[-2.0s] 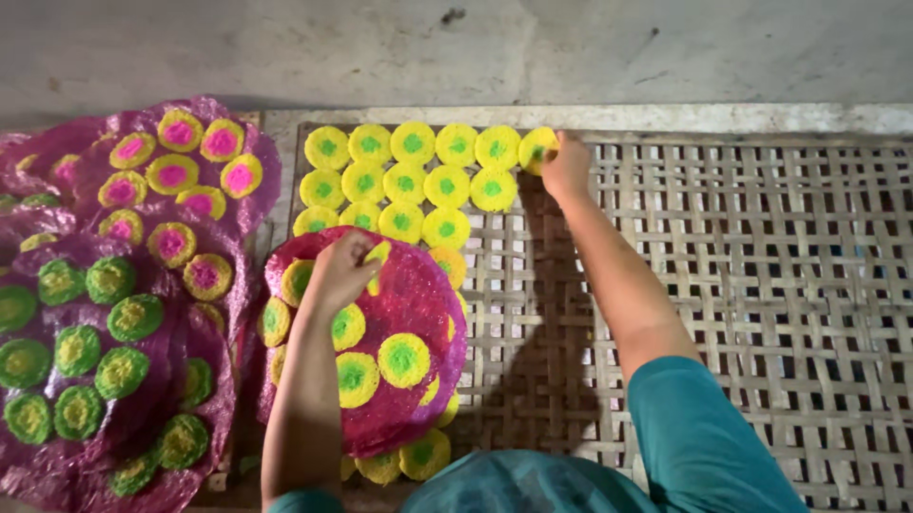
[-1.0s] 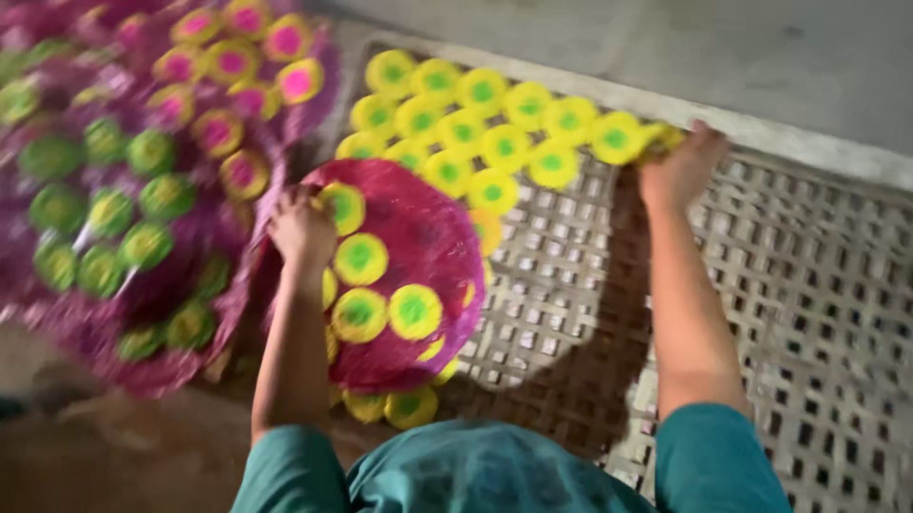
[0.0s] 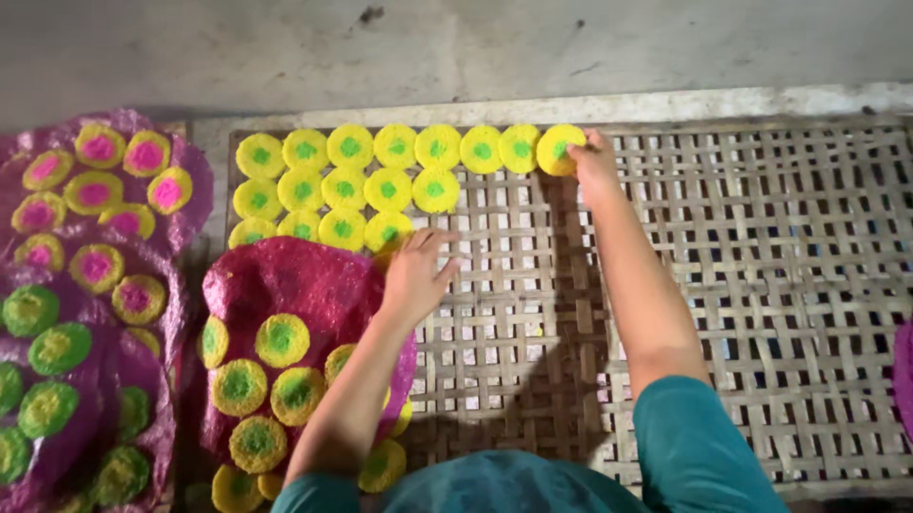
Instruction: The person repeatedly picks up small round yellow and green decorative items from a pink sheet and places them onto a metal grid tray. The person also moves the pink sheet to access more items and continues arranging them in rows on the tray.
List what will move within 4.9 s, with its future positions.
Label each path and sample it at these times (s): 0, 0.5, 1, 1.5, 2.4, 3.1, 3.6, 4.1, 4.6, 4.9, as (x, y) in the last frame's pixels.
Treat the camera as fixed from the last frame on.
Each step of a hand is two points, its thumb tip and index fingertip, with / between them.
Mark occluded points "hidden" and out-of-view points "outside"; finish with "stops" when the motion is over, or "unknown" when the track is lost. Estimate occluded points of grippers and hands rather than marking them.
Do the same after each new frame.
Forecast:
yellow disc with green center: (561, 150) (593, 137) stops
yellow disc with green center: (344, 366) (353, 355) (367, 339) (590, 155) (623, 136) (636, 138) stops
yellow disc with green center: (214, 341) (214, 341) (214, 341) (214, 341) (214, 341) (179, 355) (497, 201) (503, 192) (519, 174) (519, 174)
yellow disc with green center: (282, 341) (282, 341) (282, 341) (282, 341) (282, 341) (282, 341) (282, 341) (282, 341) (369, 303) (520, 217)
left hand: (452, 262)/(450, 239) (348, 362)/(339, 337) (377, 345)/(363, 327) (574, 157)/(568, 143) (563, 126)/(565, 111) (207, 333)/(198, 331) (486, 203)/(479, 190) (395, 249)/(384, 228) (382, 312)/(362, 290) (503, 217)/(493, 204)
right hand: (571, 149)/(573, 139) (494, 195)/(499, 179) (427, 343)/(409, 348) (598, 165)/(596, 158) (622, 139)/(640, 110) (373, 303)/(365, 289) (510, 204)/(511, 198) (515, 193)/(525, 173) (416, 292)/(402, 296) (528, 213)/(523, 207)

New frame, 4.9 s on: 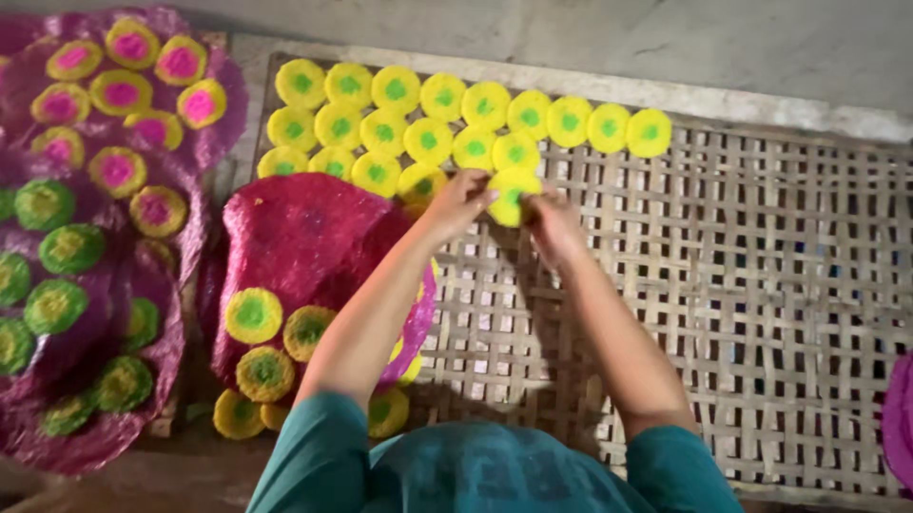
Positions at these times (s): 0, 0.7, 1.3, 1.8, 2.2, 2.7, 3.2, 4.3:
yellow disc with green center: (514, 197) (554, 154) (572, 158) stops
yellow disc with green center: (310, 332) (310, 332) (396, 311) (609, 168) (604, 163) (619, 168) stops
yellow disc with green center: (254, 315) (254, 315) (254, 315) (254, 315) (254, 315) (263, 306) (529, 222) (657, 167)
left hand: (496, 194)/(488, 178) (419, 214)/(416, 188) (403, 313)/(387, 294) (591, 168)/(588, 154) (502, 189)/(496, 167) (270, 316)/(260, 306) (512, 217)/(514, 199) (378, 327)/(350, 293)
right hand: (522, 194)/(519, 187) (558, 160)/(577, 139) (425, 293)/(405, 296) (616, 166)/(627, 150) (616, 161)/(638, 143) (451, 232)/(454, 211) (539, 220)/(529, 203) (597, 236)/(612, 220)

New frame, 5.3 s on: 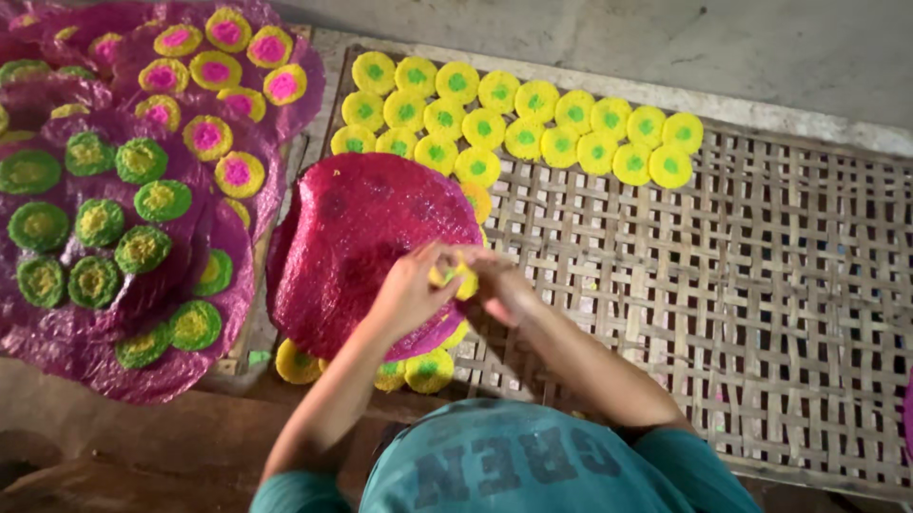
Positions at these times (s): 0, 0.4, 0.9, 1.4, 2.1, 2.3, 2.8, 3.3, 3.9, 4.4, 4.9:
yellow disc with green center: (454, 276) (521, 183) (526, 163) (524, 171) stops
dark pink round sheet: (371, 256) (371, 256) (371, 256) (380, 239) (890, 270) outside outside stops
yellow disc with green center: hidden hidden hidden hidden (395, 185) (395, 185) (395, 185) (395, 185) (395, 185) (388, 200) (501, 219)
left hand: (454, 283)/(446, 261) (510, 184)/(507, 174) (503, 162)/(500, 147) (392, 226)/(385, 210) (432, 233)/(431, 225) (454, 229)/(457, 216) (468, 232)/(469, 213) (405, 290)/(399, 275) (288, 345)/(281, 335) (376, 216)/(363, 195) (496, 248)/(486, 221)
right hand: (472, 255)/(451, 258) (531, 175)/(534, 158) (530, 168)/(537, 139) (445, 211)/(454, 196) outside outside outside (815, 298)/(842, 258) (585, 297)/(598, 265) (535, 304)/(552, 285) (521, 230)/(511, 223)

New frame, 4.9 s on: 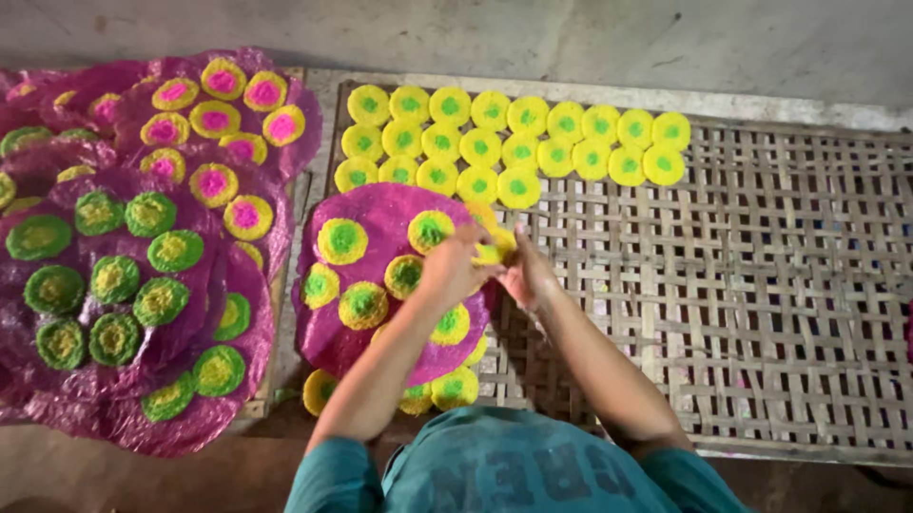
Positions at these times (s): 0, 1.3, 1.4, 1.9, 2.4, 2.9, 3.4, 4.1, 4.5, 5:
yellow disc with green center: (656, 158) (656, 158) (656, 158) (656, 158) (656, 158) (656, 158) (643, 172) (652, 175) stops
yellow disc with green center: (492, 235) hidden hidden (541, 199) stops
yellow disc with green center: (431, 232) (568, 208) (571, 203) (585, 191) (578, 199) stops
yellow disc with green center: (407, 276) (407, 276) (407, 276) (406, 276) (501, 257) (616, 199) (613, 207) stops
yellow disc with green center: (452, 283) (452, 283) (452, 283) (452, 283) (452, 283) (452, 283) (452, 283) (464, 266) (642, 215) (649, 206)
left hand: (490, 263)/(477, 239) (558, 207)/(553, 197) (558, 207)/(555, 193) (422, 258)/(419, 237) (498, 270)/(488, 252) (600, 207)/(593, 189) (487, 249)/(482, 226) (463, 278)/(451, 262) (622, 216)/(612, 194) (568, 221)/(566, 200)
right hand: (513, 243)/(503, 238) (577, 213)/(575, 200) (576, 207)/(586, 191) (570, 219)/(584, 195) (526, 258)/(507, 261) (615, 206)/(622, 189) (641, 178)/(656, 169) (614, 207)/(620, 201) (637, 219)/(629, 209) (648, 208)/(665, 190)

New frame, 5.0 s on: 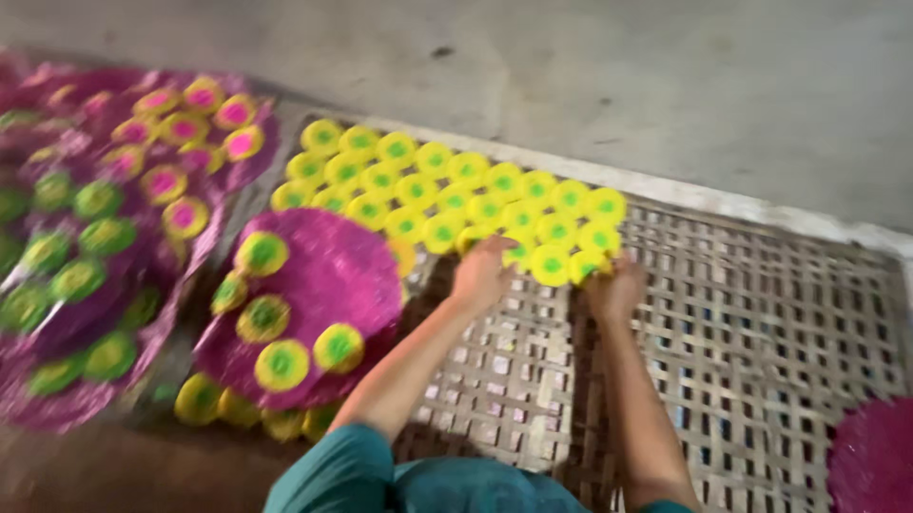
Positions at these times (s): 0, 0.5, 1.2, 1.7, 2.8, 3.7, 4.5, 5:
yellow disc with green center: (338, 346) (340, 352) (451, 278) (424, 271) stops
yellow disc with green center: (261, 254) (261, 254) (261, 254) (273, 263) (468, 274) (460, 280) stops
yellow disc with green center: (262, 318) (262, 318) (262, 318) (262, 318) (281, 325) (502, 275) (497, 286) (497, 286)
yellow disc with green center: (281, 365) (281, 365) (281, 365) (281, 365) (281, 365) (291, 366) (539, 294) (534, 298)
yellow disc with green center: (230, 292) (230, 292) (230, 292) (230, 292) (230, 292) (230, 292) (220, 283) (350, 303)
left hand: (506, 268)/(507, 247) (350, 355)/(346, 338) (291, 284)/(279, 261) (275, 262)/(264, 255) (299, 331)/(295, 313) (306, 364)/(296, 351) (230, 289)/(228, 276) (334, 296)/(340, 273)
right hand: (594, 268)/(613, 253) (406, 340)/(402, 331) (457, 278)/(468, 257) (401, 308)/(407, 289) (467, 286)/(482, 268) (502, 284)/(520, 264) (541, 289)/(557, 279) (420, 327)/(416, 314)

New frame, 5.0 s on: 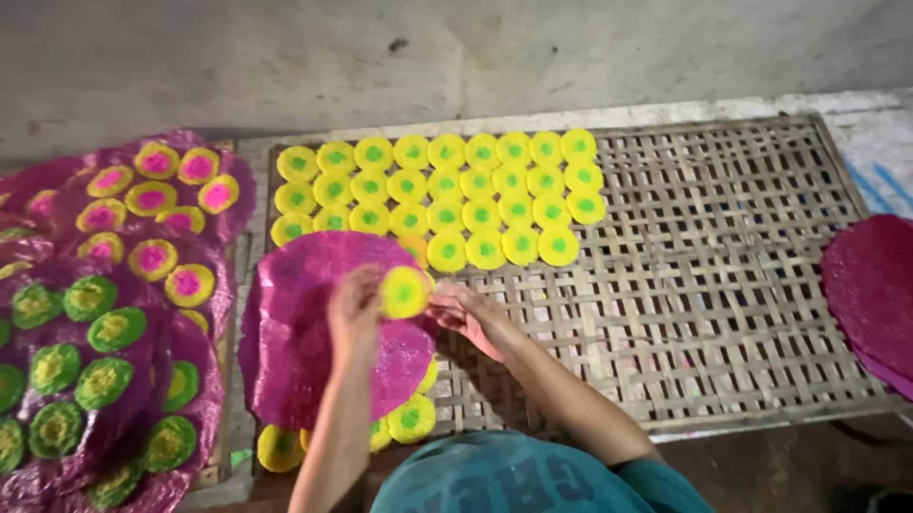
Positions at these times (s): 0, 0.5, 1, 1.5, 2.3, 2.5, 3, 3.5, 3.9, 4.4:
magenta round sheet: (337, 331) (363, 322) (436, 319) (838, 229) hidden hidden hidden hidden hidden hidden
yellow disc with green center: (402, 292) (592, 231) (602, 241) stops
magenta sheet with green discs: (60, 370) (60, 370) (60, 370) (60, 370) (60, 370) (60, 370) (158, 376) (154, 385) (316, 325) (329, 301)
left hand: (378, 295)/(377, 271) (449, 332)/(424, 293) (453, 328)/(457, 305) (474, 318)/(473, 290) (278, 407)/(254, 392) (154, 464)/(126, 461) (86, 459)/(69, 472) outside (185, 291)/(183, 279) (366, 263)/(354, 242)
right hand: (463, 301)/(453, 292) (599, 232)/(600, 226) (545, 268)/(542, 255) outside (498, 271)/(498, 251) (344, 318)/(332, 307) (225, 302)/(239, 289) (218, 295)/(221, 291) (392, 349)/(398, 340) (457, 346)/(449, 339)

